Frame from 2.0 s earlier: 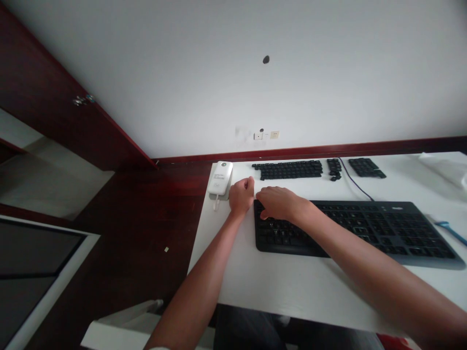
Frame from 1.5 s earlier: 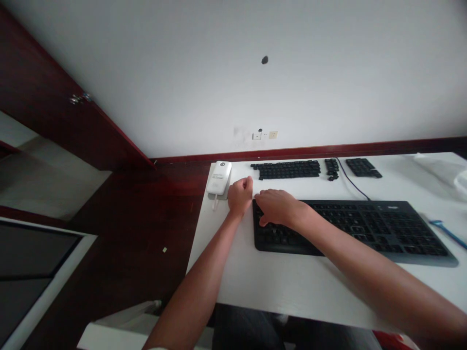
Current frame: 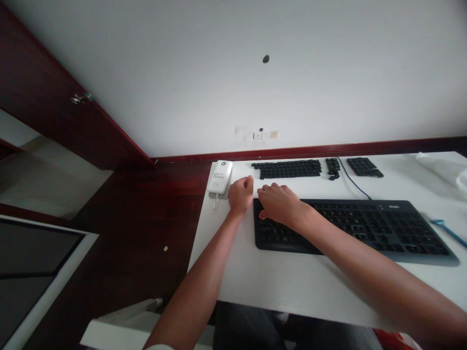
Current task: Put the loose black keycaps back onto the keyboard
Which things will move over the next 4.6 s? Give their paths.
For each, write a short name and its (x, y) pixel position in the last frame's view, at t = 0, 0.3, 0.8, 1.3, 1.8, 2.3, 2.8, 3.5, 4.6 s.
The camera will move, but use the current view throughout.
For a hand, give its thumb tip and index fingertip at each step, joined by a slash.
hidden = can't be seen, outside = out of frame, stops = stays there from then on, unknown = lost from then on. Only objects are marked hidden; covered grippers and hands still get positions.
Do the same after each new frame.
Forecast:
small black keycap: (256, 167) (256, 167) (256, 167) (256, 167) (256, 167) (256, 167) (256, 168) (257, 180) (258, 205)
right hand: (261, 213)/(261, 198) (262, 220)/(260, 201) (262, 233)/(254, 204) (279, 237)/(254, 199) (268, 218)/(258, 194) (261, 171)/(257, 170) (260, 167)/(256, 169) (259, 181)/(254, 180) (266, 204)/(258, 208)

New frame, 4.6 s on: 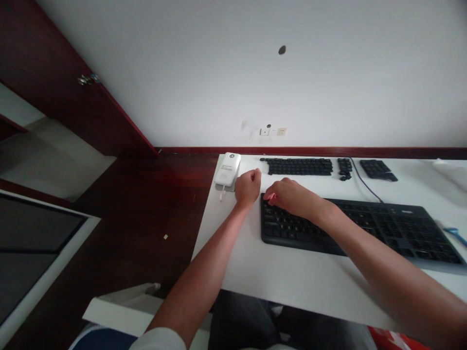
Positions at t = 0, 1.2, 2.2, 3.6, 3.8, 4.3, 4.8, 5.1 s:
small black keycap: (261, 159) (261, 159) (261, 159) (261, 159) (261, 159) (260, 156) (274, 190) (270, 192)
right hand: (275, 199)/(265, 203) (271, 200)/(268, 204) (267, 203)/(266, 196) (271, 181)/(265, 177) (273, 159)/(263, 152) (265, 157)/(258, 157) (277, 191)/(270, 191) (272, 194)/(266, 194)

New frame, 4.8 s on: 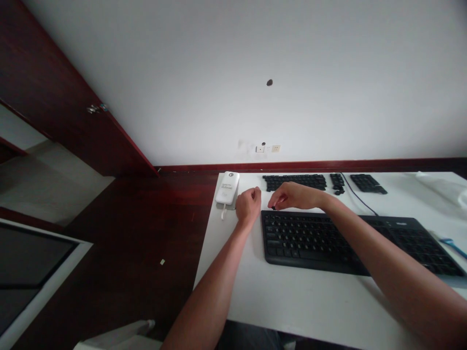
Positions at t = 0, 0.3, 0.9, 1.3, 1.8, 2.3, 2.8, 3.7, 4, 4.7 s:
small black keycap: (274, 207) (270, 209) (267, 213) stops
right hand: (276, 208)/(270, 207) (272, 211)/(266, 211) (275, 212)/(266, 214) (273, 216)/(267, 216) (272, 213)/(264, 214) (273, 213)/(263, 218) (268, 216)/(264, 212) (267, 217)/(264, 214) (266, 214)/(267, 216) (266, 223)/(264, 213)

